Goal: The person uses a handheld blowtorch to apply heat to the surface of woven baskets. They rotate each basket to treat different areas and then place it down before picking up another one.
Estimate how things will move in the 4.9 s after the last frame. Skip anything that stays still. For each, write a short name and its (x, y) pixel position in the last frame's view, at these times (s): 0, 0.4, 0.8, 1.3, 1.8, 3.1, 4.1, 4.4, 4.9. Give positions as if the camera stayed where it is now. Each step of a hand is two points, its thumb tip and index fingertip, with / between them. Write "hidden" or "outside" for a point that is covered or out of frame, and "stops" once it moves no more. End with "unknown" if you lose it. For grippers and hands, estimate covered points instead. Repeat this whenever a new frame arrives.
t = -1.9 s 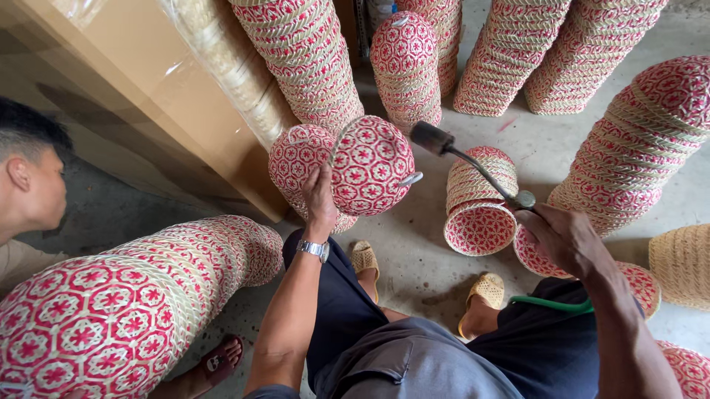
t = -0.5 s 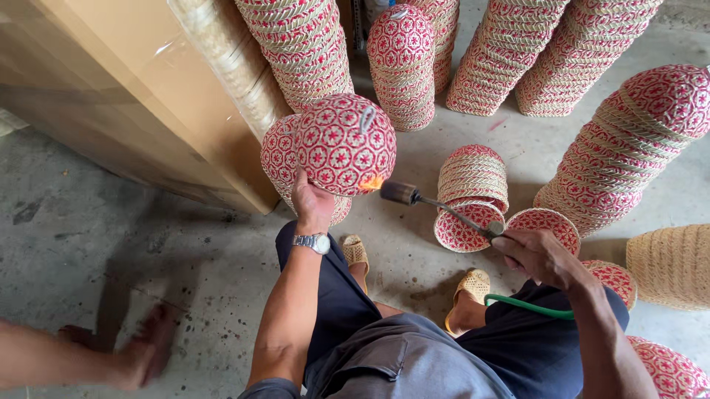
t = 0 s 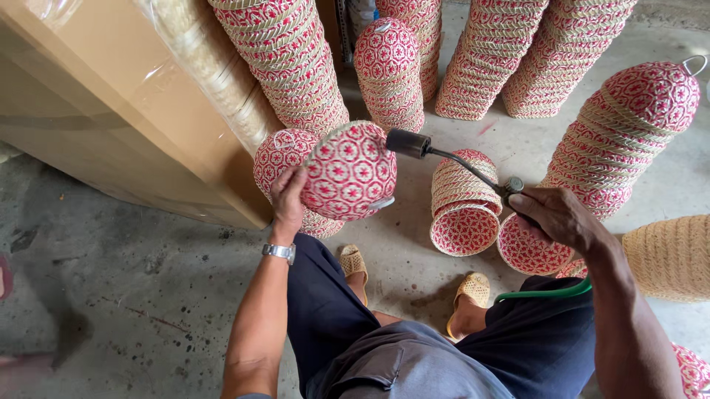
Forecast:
handheld gas blowtorch: (472, 170) (454, 201) (446, 187) (477, 166) (464, 135) (461, 184) (486, 139) (461, 152) (415, 200)
red patterned woven dome basket: (348, 171) (325, 144) (344, 157) (334, 140) (384, 165) (384, 177) (425, 200) (419, 223) (391, 173)
left hand: (299, 173)/(306, 174) (288, 165)/(296, 149) (336, 183)/(338, 184) (349, 203)/(353, 192) (394, 232)/(397, 221) (350, 202)/(348, 188) (376, 223)/(364, 208) (374, 223)/(379, 205) (358, 206)/(355, 193)
right hand: (516, 200)/(515, 219) (495, 230)/(500, 246) (490, 216)/(496, 227) (517, 204)/(518, 216) (462, 189)/(480, 199) (480, 230)/(485, 223) (478, 194)/(487, 201) (470, 202)/(484, 206) (443, 234)/(450, 236)

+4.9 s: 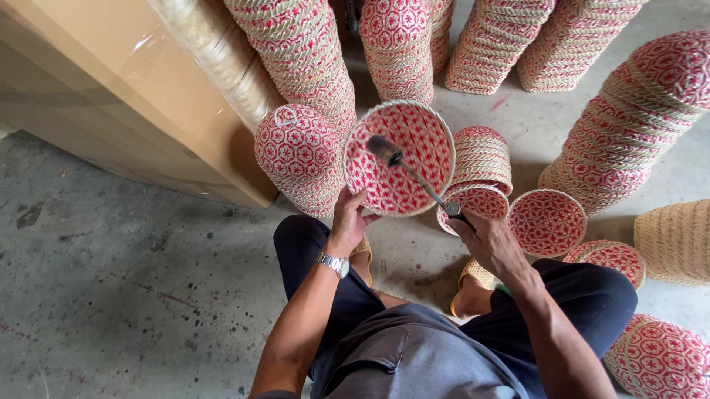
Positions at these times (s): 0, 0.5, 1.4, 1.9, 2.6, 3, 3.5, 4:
handheld gas blowtorch: (424, 186) (430, 174) (450, 182) (459, 174) (477, 178) (470, 159) (447, 170) (486, 172)
red patterned woven dome basket: (399, 157) (380, 144) (331, 122) (351, 124) (361, 114) (382, 141) (401, 161) (383, 156)
left hand: (364, 192)/(362, 178) (357, 187)/(349, 173) (335, 177)/(322, 160) (341, 177)/(327, 159) (331, 156)/(325, 141) (343, 165)/(338, 152) (356, 158)/(359, 160) (340, 147)/(342, 154)
right hand: (452, 223)/(459, 224) (448, 212)/(452, 210) (473, 235)/(475, 229) (480, 221)/(481, 212) (501, 227)/(504, 235) (490, 205)/(489, 204) (479, 213)/(480, 209) (514, 217)/(511, 237)

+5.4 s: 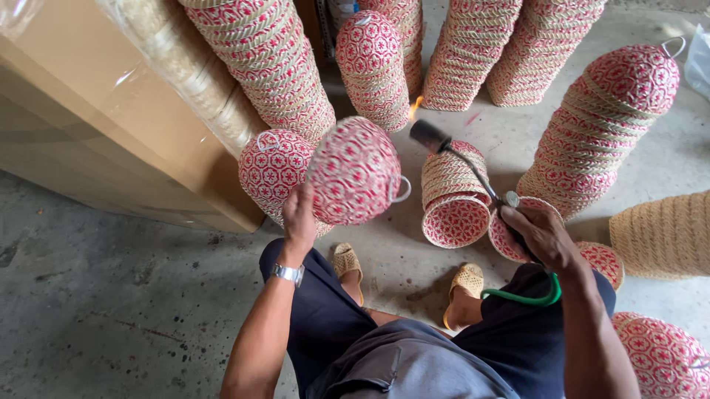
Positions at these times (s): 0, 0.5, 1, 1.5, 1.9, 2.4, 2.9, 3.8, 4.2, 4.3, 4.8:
handheld gas blowtorch: (478, 174) (423, 213) (489, 171) (485, 168) (476, 170) (500, 145) (524, 128) (522, 118) (491, 120) (498, 109) (489, 149)
red patterned woven dome basket: (354, 171) (319, 151) (259, 153) (282, 165) (278, 163) (262, 173) stops
red patterned woven dome basket: (456, 221) (456, 221) (456, 221) (456, 221) (456, 221) (456, 221) (456, 221) (438, 240) (374, 188) (352, 164) (330, 147)
left hand: (311, 188)/(321, 189) (269, 181)/(279, 168) (218, 188)/(225, 178) (291, 176)/(251, 159) (279, 146)/(260, 129) (308, 168)/(284, 143) (430, 227)/(436, 237) (418, 232)/(419, 227) (342, 189)/(350, 195) (313, 171)/(321, 178) (258, 149)/(275, 144)
right hand: (504, 209)/(508, 237) (464, 243)/(474, 262) (509, 218)/(505, 239) (503, 217)/(499, 231) (497, 216)/(496, 238) (500, 194)/(506, 207) (512, 169)/(516, 179) (522, 165)/(525, 168) (510, 160)/(519, 161) (519, 148)/(530, 142) (535, 194)/(541, 185)

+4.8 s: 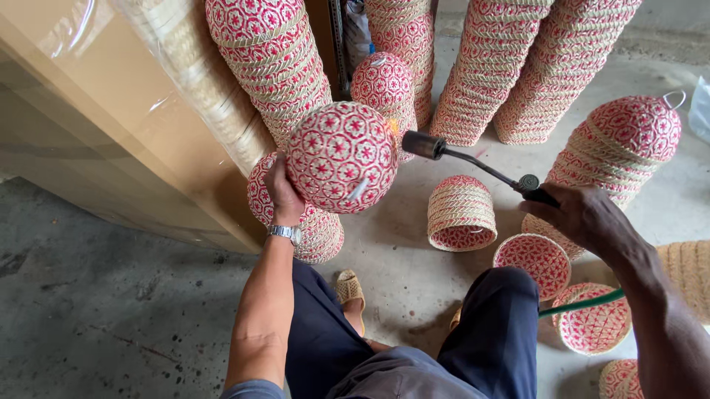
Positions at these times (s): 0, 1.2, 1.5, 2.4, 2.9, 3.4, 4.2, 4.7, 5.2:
handheld gas blowtorch: (488, 168) (491, 191) (474, 181) (454, 226) (453, 199) (452, 234) (499, 199) (474, 168) (473, 153)
red patterned woven dome basket: (342, 157) (335, 159) (343, 180) (334, 161) (353, 196) (337, 166) (375, 191) (399, 195) (434, 227)
left hand: (276, 154)/(292, 152) (263, 151)/(285, 142) (296, 159)/(294, 183) (287, 175)/(302, 161) (317, 187)/(318, 204) (303, 185)/(314, 173) (398, 238)/(397, 231) (422, 259)/(419, 250) (444, 256)/(434, 227)
right hand: (528, 211)/(534, 204) (530, 235)/(529, 228) (517, 223)/(518, 215) (492, 260)/(497, 260) (498, 232)/(497, 226) (488, 268)/(499, 274) (531, 245)/(535, 234) (479, 220)/(501, 227) (482, 212)/(498, 211)

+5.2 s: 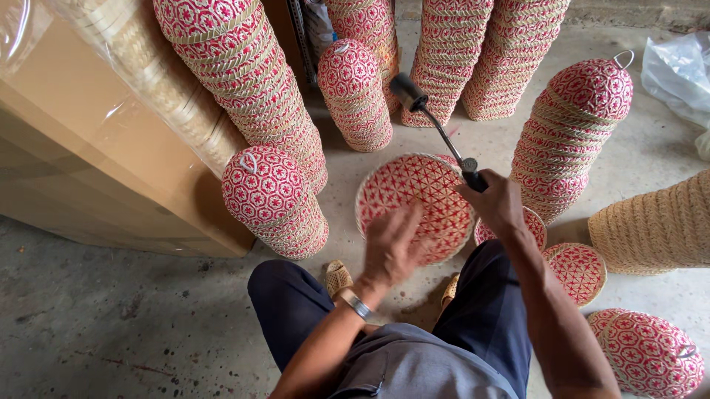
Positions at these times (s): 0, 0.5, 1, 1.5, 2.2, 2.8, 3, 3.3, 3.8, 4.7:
handheld gas blowtorch: (443, 133) (428, 161) (382, 215) (376, 208) (386, 217) (435, 201) (437, 200) (423, 194) (451, 205) (434, 162)
red patterned woven dome basket: (414, 209) (417, 247) (359, 191) (346, 180) (336, 169) (331, 169) (342, 180) (365, 185) (359, 182) (401, 232)
left hand: (424, 236)/(411, 208) (366, 219)/(369, 213) (338, 231)/(332, 217) (334, 227)/(315, 213) (338, 218)/(313, 205) (329, 216)/(313, 201) (334, 225)/(321, 208) (345, 221)/(343, 212) (326, 205)/(327, 197) (359, 205)/(344, 194)
right hand: (458, 190)/(473, 187) (455, 203)/(468, 197) (422, 245)/(422, 231) (412, 239)/(413, 229) (427, 245)/(429, 235) (468, 242)/(472, 246) (466, 238)/(473, 243) (449, 235)/(455, 235) (479, 240)/(483, 255) (451, 215)/(464, 217)

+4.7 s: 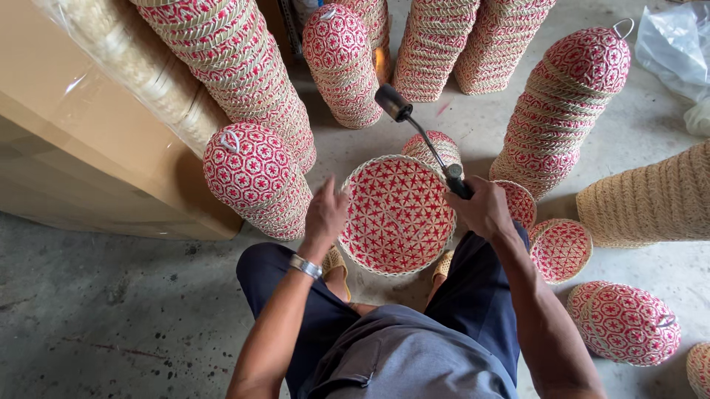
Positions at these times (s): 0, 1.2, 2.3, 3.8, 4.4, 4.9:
handheld gas blowtorch: (428, 142) (478, 174) (437, 214) (508, 94) (496, 102) (484, 109)
red patterned woven dome basket: (396, 215) (353, 187) (332, 159) (248, 157) stops
short stack of nested red woven baskets: (434, 154) (434, 154) (434, 154) (434, 154) (440, 164) (429, 171)
left hand: (352, 189)/(337, 178) (336, 206)/(341, 203) (300, 180)/(306, 174) (386, 217)/(384, 205) (422, 181)/(427, 203) (408, 178)/(407, 178)
right hand: (446, 196)/(460, 198) (510, 213)/(508, 213) (484, 240)/(493, 251) (520, 142)/(526, 138) (501, 141)/(512, 143) (495, 149)/(505, 150)

